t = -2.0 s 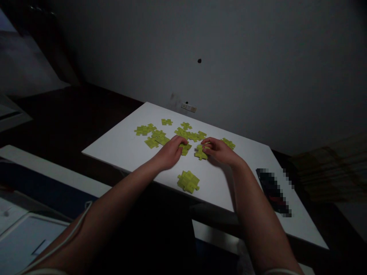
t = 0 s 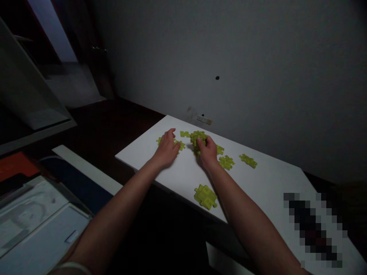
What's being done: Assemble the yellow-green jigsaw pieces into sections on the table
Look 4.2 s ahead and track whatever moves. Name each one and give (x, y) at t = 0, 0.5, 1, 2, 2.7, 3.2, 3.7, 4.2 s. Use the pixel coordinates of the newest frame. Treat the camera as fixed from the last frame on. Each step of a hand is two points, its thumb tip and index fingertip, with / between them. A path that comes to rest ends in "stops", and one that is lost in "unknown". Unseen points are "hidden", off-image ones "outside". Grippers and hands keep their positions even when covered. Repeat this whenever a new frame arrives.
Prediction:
thick stack of yellow-green jigsaw pieces: (198, 139) (187, 149) (181, 153) (209, 137) (204, 138) (202, 139) (200, 137) (210, 135)
yellow-green jigsaw piece: (162, 141) (162, 141) (162, 141) (171, 139) (171, 139) (174, 140) (177, 129) hidden
left hand: (178, 144)/(178, 132) (174, 159)/(171, 153) (173, 159)/(173, 149) (171, 145)/(170, 135) (173, 146)/(168, 138) (172, 147)/(171, 140) (180, 128)/(177, 128) (183, 130)/(183, 126)
right hand: (196, 137)/(197, 139) (187, 148)/(187, 147) (183, 153)/(184, 148) (212, 137)/(215, 136) (208, 137)/(211, 135) (206, 138)/(209, 136) (201, 136)/(204, 134) (211, 135)/(214, 134)

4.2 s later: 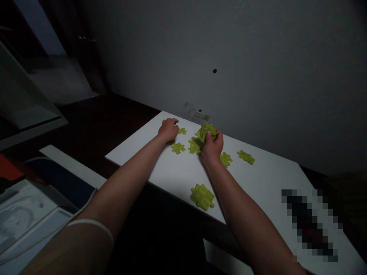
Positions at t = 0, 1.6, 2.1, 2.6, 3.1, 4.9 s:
thick stack of yellow-green jigsaw pieces: (206, 132) (225, 143) (226, 141) (235, 141) (231, 143) (226, 142)
yellow-green jigsaw piece: hidden (195, 144) (204, 130) hidden hidden hidden
left hand: (178, 127)/(179, 123) (198, 148)/(196, 142) (204, 128)/(198, 129) (193, 127)/(194, 125) (201, 131)/(198, 128) (192, 144)/(192, 140)
right hand: (208, 133)/(211, 131) (227, 140)/(231, 139) (227, 139)/(229, 137) (234, 141)/(235, 136) (231, 140)/(238, 138) (225, 141)/(231, 138)

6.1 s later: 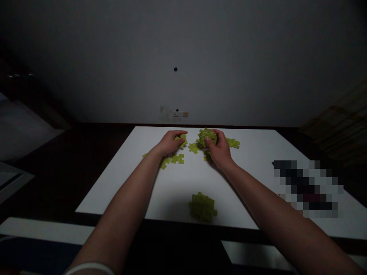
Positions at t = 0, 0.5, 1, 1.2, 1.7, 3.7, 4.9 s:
thick stack of yellow-green jigsaw pieces: (206, 138) (207, 138) (208, 136) (207, 136) (206, 137) (223, 132) (222, 131)
yellow-green jigsaw piece: (182, 141) (185, 134) (184, 125) (189, 131) (198, 139) hidden hidden
yellow-green jigsaw piece: (178, 159) (178, 159) (178, 159) (178, 159) (178, 159) (190, 145) hidden
left hand: (185, 140)/(188, 135) (183, 132)/(178, 130) (184, 128)/(181, 130) (191, 133)/(185, 136) (196, 138)/(195, 142) (186, 143)/(188, 139) (187, 137)/(190, 136)
right hand: (205, 138)/(209, 132) (205, 137)/(209, 133) (207, 135)/(211, 131) (206, 135)/(208, 131) (206, 135)/(209, 130) (222, 129)/(225, 127) (221, 129)/(225, 125)

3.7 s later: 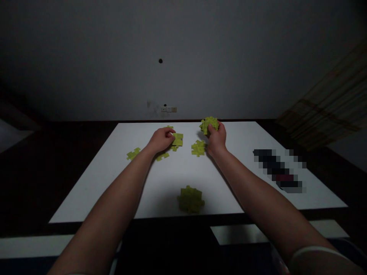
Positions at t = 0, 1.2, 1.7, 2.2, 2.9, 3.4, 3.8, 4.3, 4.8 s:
thick stack of yellow-green jigsaw pieces: (209, 125) (208, 125) (206, 125) (213, 124) (188, 132) (179, 131) (175, 128) (176, 129) (181, 130)
yellow-green jigsaw piece: (198, 150) (198, 150) (198, 152) (186, 151) hidden hidden hidden hidden hidden
yellow-green jigsaw piece: (219, 136) (219, 136) (219, 136) (219, 136) (219, 136) (213, 133) (218, 135) (217, 137) (211, 125)
left hand: (174, 139)/(176, 134) (174, 132)/(177, 131) (196, 158)/(196, 150) (183, 144)/(184, 143) (192, 142)/(187, 134) (185, 135)/(179, 132) (180, 132)/(176, 131) (181, 132)/(176, 131) (186, 136)/(181, 132)
right hand: (208, 122)/(211, 121) (207, 123)/(211, 119) (206, 124)/(209, 119) (212, 122)/(214, 117) (184, 134)/(186, 126) (209, 136)/(212, 130) (219, 140)/(221, 133) (221, 136)/(220, 133) (214, 125)/(218, 124)

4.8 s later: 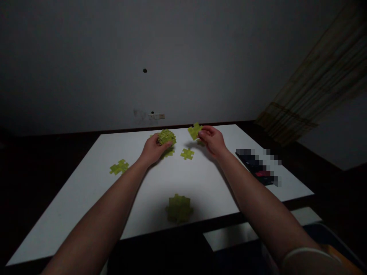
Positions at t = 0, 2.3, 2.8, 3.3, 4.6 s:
thick stack of yellow-green jigsaw pieces: (167, 138) (170, 134) (162, 137) hidden (150, 152)
left hand: (173, 143)/(167, 140) (171, 135)/(166, 134) (162, 133)/(161, 135) unknown
right hand: (198, 131)/(202, 130) (183, 151)/(185, 138) (197, 149)/(192, 143) (189, 170)/(184, 158) (195, 176)/(184, 172)

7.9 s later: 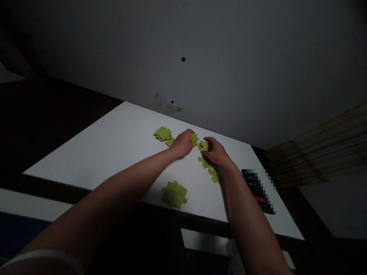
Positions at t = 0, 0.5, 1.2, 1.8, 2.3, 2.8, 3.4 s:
small stack of yellow-green jigsaw pieces: (194, 140) (193, 138) (197, 142) (195, 141) (199, 146) (199, 147) (196, 144)
yellow-green jigsaw piece: (204, 146) (207, 139) hidden hidden hidden hidden hidden
yellow-green jigsaw piece: (204, 162) (204, 162) (204, 162) (204, 159) (202, 148) hidden hidden
left hand: (189, 141)/(195, 135) (192, 141)/(195, 131) (195, 144)/(198, 133) (193, 143)/(197, 133) (196, 143)/(201, 137) (197, 148)/(202, 139) (197, 143)/(200, 137)
right hand: (202, 152)/(202, 139) (205, 140)/(208, 132) (204, 170)/(202, 156) (207, 165)/(204, 156) (206, 148)/(207, 142) unknown

